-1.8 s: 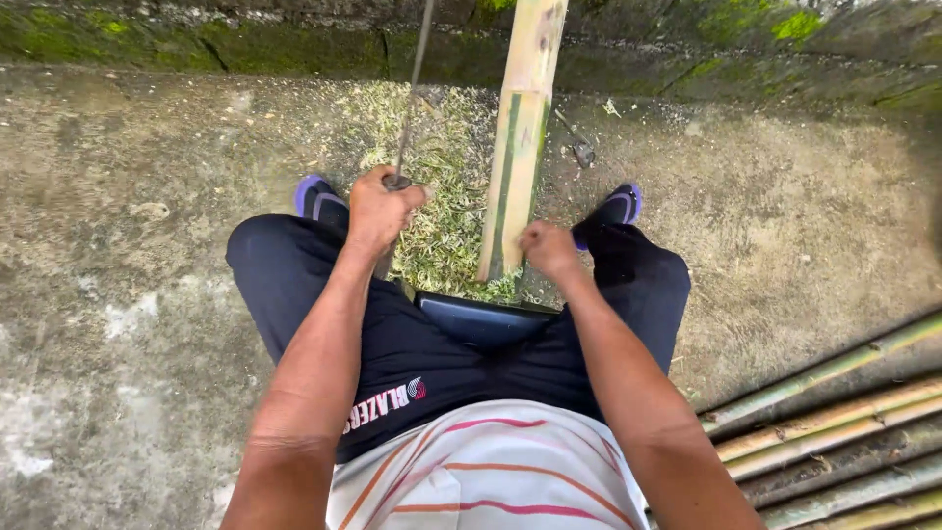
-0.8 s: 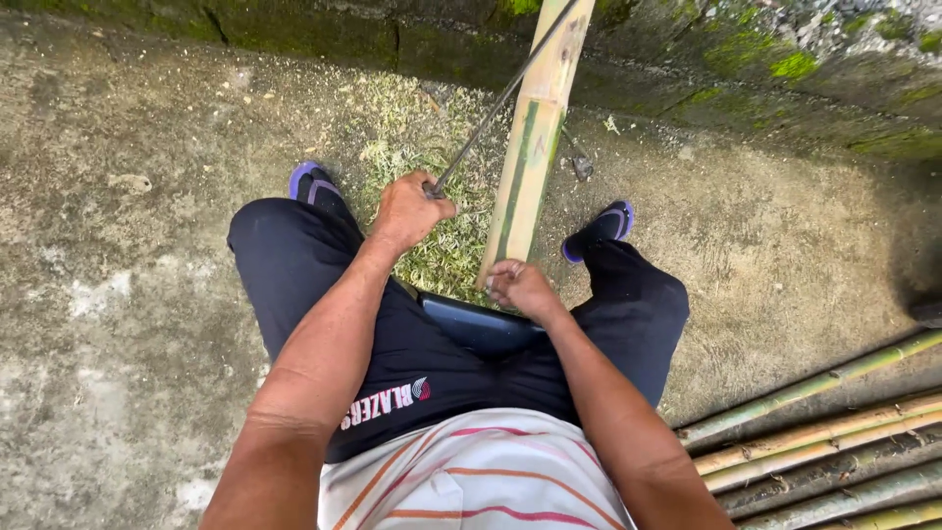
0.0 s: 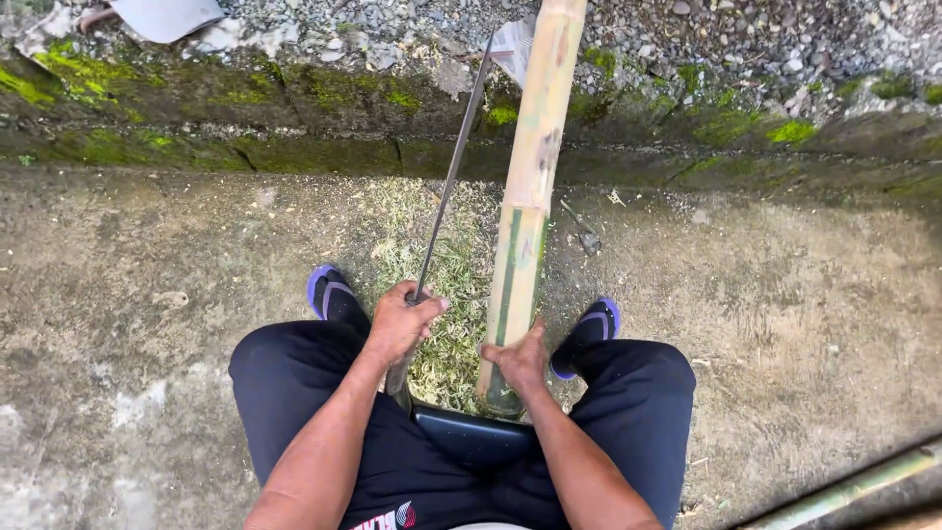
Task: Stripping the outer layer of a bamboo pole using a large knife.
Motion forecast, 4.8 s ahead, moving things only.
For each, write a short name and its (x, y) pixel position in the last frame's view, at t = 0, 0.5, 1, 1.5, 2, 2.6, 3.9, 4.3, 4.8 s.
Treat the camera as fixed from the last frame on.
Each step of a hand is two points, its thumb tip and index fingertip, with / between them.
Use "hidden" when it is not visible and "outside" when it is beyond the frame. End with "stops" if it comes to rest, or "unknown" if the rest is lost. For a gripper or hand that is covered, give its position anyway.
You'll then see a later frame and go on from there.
large knife with wooden handle: (440, 218) (436, 299) (498, 247) (502, 219) (499, 225) (489, 254) (493, 227) (483, 273) (477, 295)
left hand: (447, 301)/(432, 299) (451, 296)/(446, 304) (466, 262)/(453, 274) (478, 225)/(456, 232) (474, 233)/(454, 239) (466, 258)/(447, 260) (476, 231)/(448, 242) (468, 276)/(440, 285) (463, 299)/(431, 313)
right hand: (480, 346)/(534, 318) (501, 323)/(544, 289) (572, 239)/(578, 231) (562, 224)/(569, 219) (566, 237)/(580, 227) (554, 265)/(572, 247) (556, 234)/(570, 232) (547, 282)/(560, 276) (542, 309)/(559, 299)

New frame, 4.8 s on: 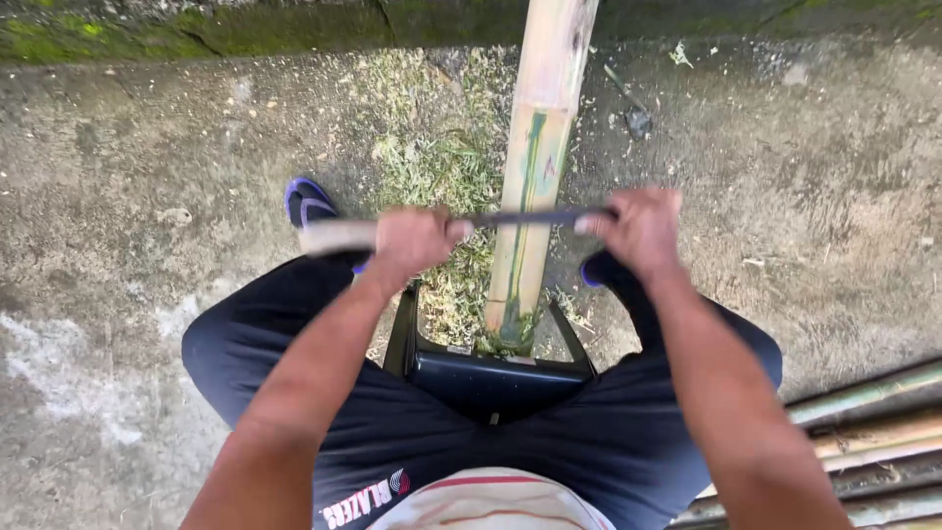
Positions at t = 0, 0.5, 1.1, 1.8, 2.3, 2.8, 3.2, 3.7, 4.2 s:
large knife with wooden handle: (493, 219) (489, 265) (498, 210) (482, 301) (497, 252) (497, 243) (504, 195) (498, 237) (503, 200)
left hand: (474, 230)/(437, 244) (472, 262)/(438, 271) (476, 218)/(446, 229) (473, 297)/(438, 304) (483, 257)/(448, 270) (479, 248)/(448, 254) (480, 204)/(448, 218) (477, 235)/(443, 244) (474, 210)/(444, 214)
right hand: (577, 236)/(601, 217) (570, 276)/(598, 257) (581, 231)/(611, 216) (566, 305)/(594, 290) (581, 261)/(604, 253) (583, 253)/(609, 242) (589, 208)/(610, 198) (580, 237)/(608, 224) (583, 208)/(615, 190)

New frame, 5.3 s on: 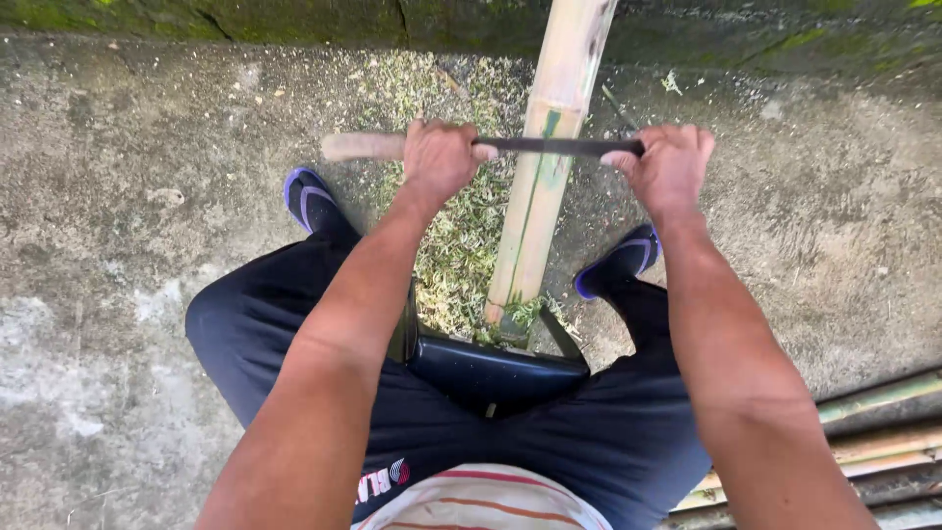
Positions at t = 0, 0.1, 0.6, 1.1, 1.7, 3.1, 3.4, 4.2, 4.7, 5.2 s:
large knife with wooden handle: (520, 144) (522, 136) (499, 251) (491, 269) (528, 139) (510, 210) (520, 175) (489, 264) (509, 196) (510, 188)
left hand: (492, 160)/(468, 166) (496, 144)/(474, 148) (474, 246)/(447, 249) (475, 272)/(452, 277) (497, 148)/(467, 165) (472, 216)/(460, 222) (486, 180)/(469, 184) (464, 252)/(447, 258) (480, 204)/(458, 208) (482, 202)/(458, 206)
right hand: (600, 171)/(631, 165) (606, 156)/(637, 146) (580, 261)/(608, 253) (574, 285)/(601, 277) (607, 162)/(638, 159) (582, 230)/(614, 219) (597, 196)/(628, 193) (564, 271)/(596, 260) (583, 214)/(620, 205) (591, 208)/(619, 202)

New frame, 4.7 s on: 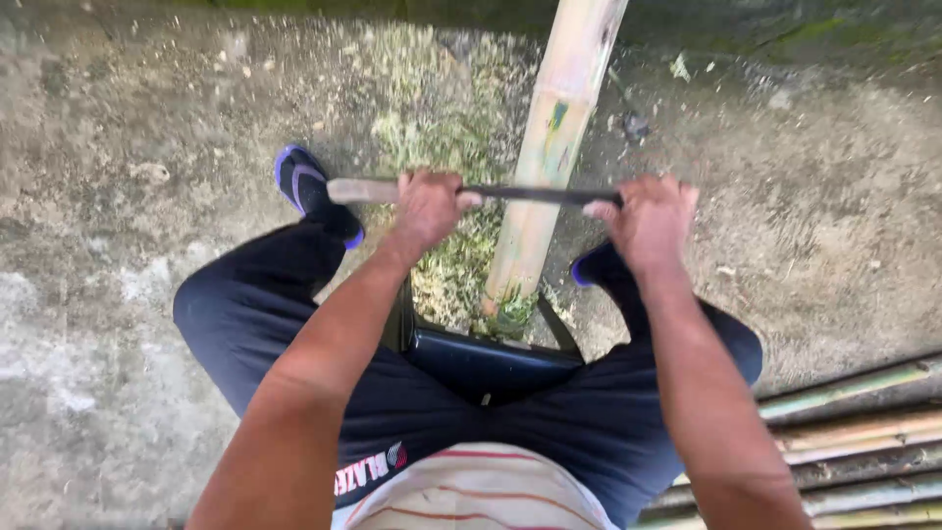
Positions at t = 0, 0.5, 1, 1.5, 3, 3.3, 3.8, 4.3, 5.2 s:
large knife with wooden handle: (509, 193) (511, 184) (505, 219) (505, 228) (518, 255) (518, 217) (508, 197) (508, 172) (516, 118)
left hand: (481, 201)/(457, 204) (482, 198)/(458, 202) (467, 229)/(453, 233) (464, 232)/(451, 228) (442, 302)/(435, 267) (435, 217)/(434, 210) (432, 178)/(429, 172) (432, 146)/(431, 145) (440, 129)/(429, 116)
right hand: (584, 212)/(620, 204) (591, 207)/(619, 201) (574, 242)/(606, 234) (571, 247)/(600, 239) (614, 265)/(623, 250) (624, 241)/(634, 204) (620, 221)/(627, 183) (630, 184)/(634, 165) (645, 162)/(642, 141)

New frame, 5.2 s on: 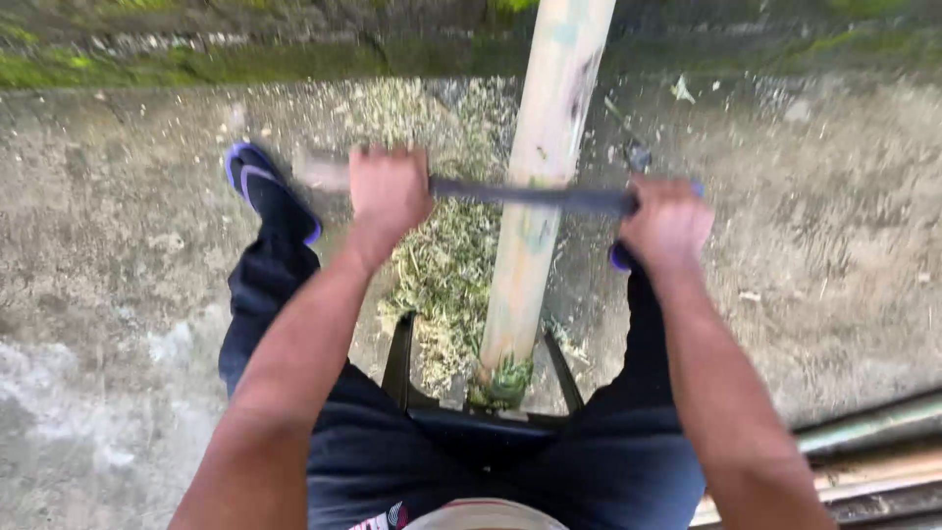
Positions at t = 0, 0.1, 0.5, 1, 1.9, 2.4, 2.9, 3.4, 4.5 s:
large knife with wooden handle: (497, 193) (504, 200) (502, 239) (506, 227) (507, 270) (505, 286) (523, 232) (520, 270) (521, 226)
left hand: (423, 208)/(412, 197) (424, 202)/(416, 188) (428, 231)/(419, 219) (433, 216)/(429, 204) (430, 253)/(430, 253) (432, 257)/(429, 253) (443, 232)/(440, 222) (447, 240)/(446, 236) (443, 199)/(444, 197)
right hand: (633, 226)/(628, 207) (639, 217)/(633, 202) (629, 257)/(623, 238) (644, 224)/(636, 207) (639, 275)/(633, 260) (630, 307)/(627, 279) (653, 266)/(649, 250) (656, 282)/(654, 261) (663, 242)/(664, 229)

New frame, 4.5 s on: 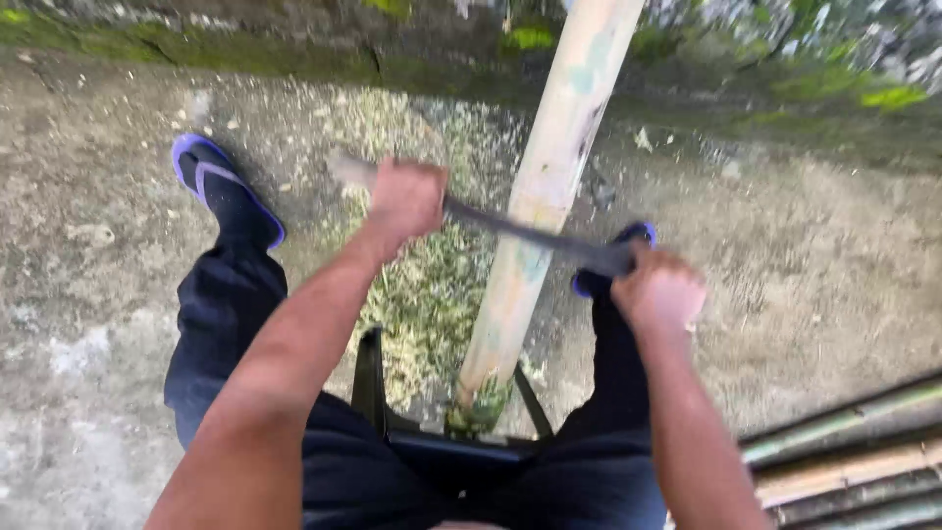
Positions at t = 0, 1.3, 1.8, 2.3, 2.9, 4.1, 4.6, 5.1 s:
large knife with wooden handle: (508, 227) (515, 242) (515, 241) (522, 237) (532, 193) (510, 190) stops
left hand: (432, 194)/(433, 192) (431, 214)/(436, 203) (430, 215)/(431, 218) (430, 228)/(438, 221) (441, 183)/(446, 173) (508, 193)/(466, 195) (501, 180)/(464, 177) (483, 191)/(460, 193)
right hand: (639, 252)/(640, 239) (641, 268)/(639, 245) (650, 239)/(649, 238) (639, 264)/(638, 259) (660, 217)/(656, 202) (595, 209)/(614, 201) (603, 202)/(622, 189) (606, 209)/(629, 200)

